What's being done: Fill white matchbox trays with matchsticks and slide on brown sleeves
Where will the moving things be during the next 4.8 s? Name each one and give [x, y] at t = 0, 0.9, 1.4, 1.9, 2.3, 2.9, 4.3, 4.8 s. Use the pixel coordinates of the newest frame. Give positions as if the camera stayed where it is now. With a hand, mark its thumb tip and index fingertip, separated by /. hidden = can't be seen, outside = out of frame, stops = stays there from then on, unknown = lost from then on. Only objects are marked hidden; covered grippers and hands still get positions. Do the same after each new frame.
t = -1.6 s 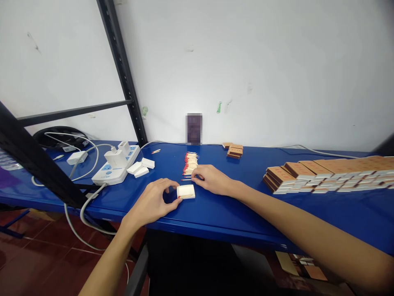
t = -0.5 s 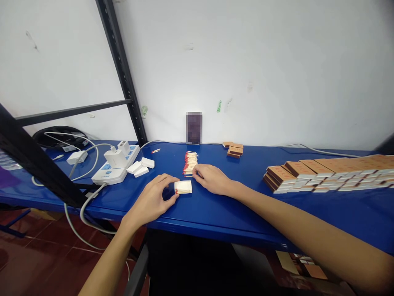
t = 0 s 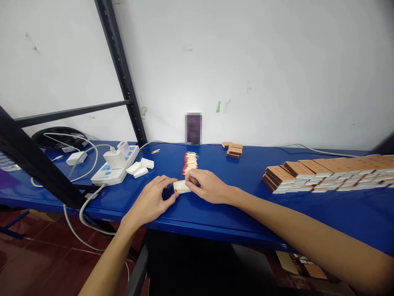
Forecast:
white matchbox tray: [182, 187] [183, 187] [183, 187] [183, 187] [182, 188] [185, 191] [186, 194] [183, 191]
left hand: [178, 192]/[181, 182] [178, 193]/[182, 183] [178, 194]/[181, 183] [178, 193]/[180, 183] [178, 194]/[181, 183] [180, 197]/[184, 187] [180, 201]/[183, 190] [180, 196]/[181, 188]
right hand: [188, 182]/[189, 184] [195, 170]/[195, 173] [195, 171]/[192, 171] [192, 173]/[192, 176] [195, 174]/[194, 176] [194, 172]/[196, 177] [192, 180]/[194, 183] [190, 179]/[190, 182]

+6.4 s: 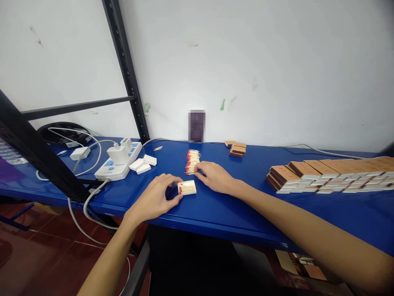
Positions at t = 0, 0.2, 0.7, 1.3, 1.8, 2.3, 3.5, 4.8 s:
right hand: [197, 173]/[196, 175] [196, 172]/[196, 175] [194, 179]/[197, 183] [195, 184]/[196, 186] [197, 185]/[198, 187] [194, 177]/[192, 178] [206, 169]/[205, 168] [192, 177]/[193, 181]

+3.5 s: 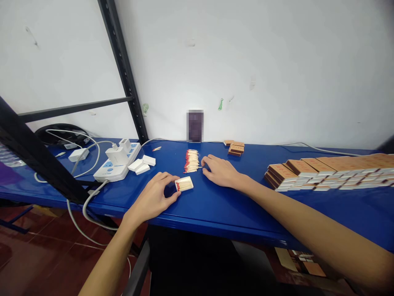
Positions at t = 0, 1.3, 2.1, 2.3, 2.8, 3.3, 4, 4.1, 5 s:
right hand: [205, 169]/[203, 167] [190, 176]/[192, 181] [195, 171]/[197, 175] [195, 172]/[196, 174] [196, 177]/[198, 181] [192, 174]/[191, 175] [191, 173]/[192, 176] [190, 172]/[189, 175] [195, 171]/[196, 175]

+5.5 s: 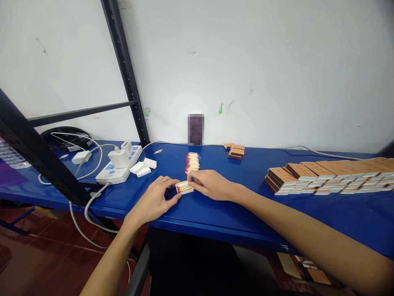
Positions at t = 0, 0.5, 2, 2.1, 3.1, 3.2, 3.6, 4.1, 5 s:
white matchbox tray: [185, 187] [185, 188] [175, 181] [176, 181] [183, 188] stops
left hand: [180, 194]/[183, 184] [181, 194]/[183, 184] [173, 185]/[174, 178] [174, 185]/[175, 178] [180, 193]/[183, 183] stops
right hand: [191, 183]/[191, 186] [198, 174]/[197, 175] [192, 187]/[194, 190] [192, 184]/[193, 187] [198, 175]/[197, 175] [197, 175]/[195, 174] [194, 175]/[193, 177] [197, 176]/[195, 176] [195, 177]/[196, 181]

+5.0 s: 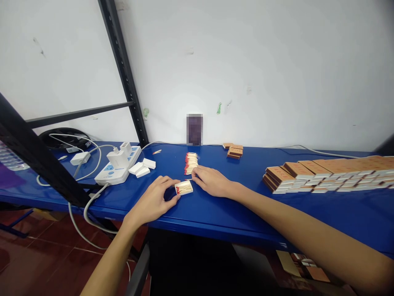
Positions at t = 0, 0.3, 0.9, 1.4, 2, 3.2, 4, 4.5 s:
right hand: [194, 177]/[195, 181] [190, 176]/[191, 179] [196, 174]/[194, 175] [196, 175]/[195, 177] [195, 176]/[196, 178] [194, 172]/[195, 175] stops

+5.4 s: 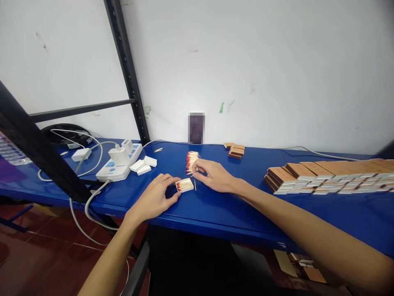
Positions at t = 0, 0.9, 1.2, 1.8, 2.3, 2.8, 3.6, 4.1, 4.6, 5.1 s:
red-tipped matchstick: hidden hidden hidden hidden hidden hidden [192, 173] [185, 181] hidden hidden
right hand: [195, 174]/[196, 175] [201, 178]/[203, 180] [192, 182]/[192, 184] [195, 175]/[197, 178] [188, 180]/[188, 182] [196, 173]/[195, 176] [197, 172]/[196, 174] [189, 180]/[189, 184] [197, 172]/[197, 175] [195, 171]/[192, 172]

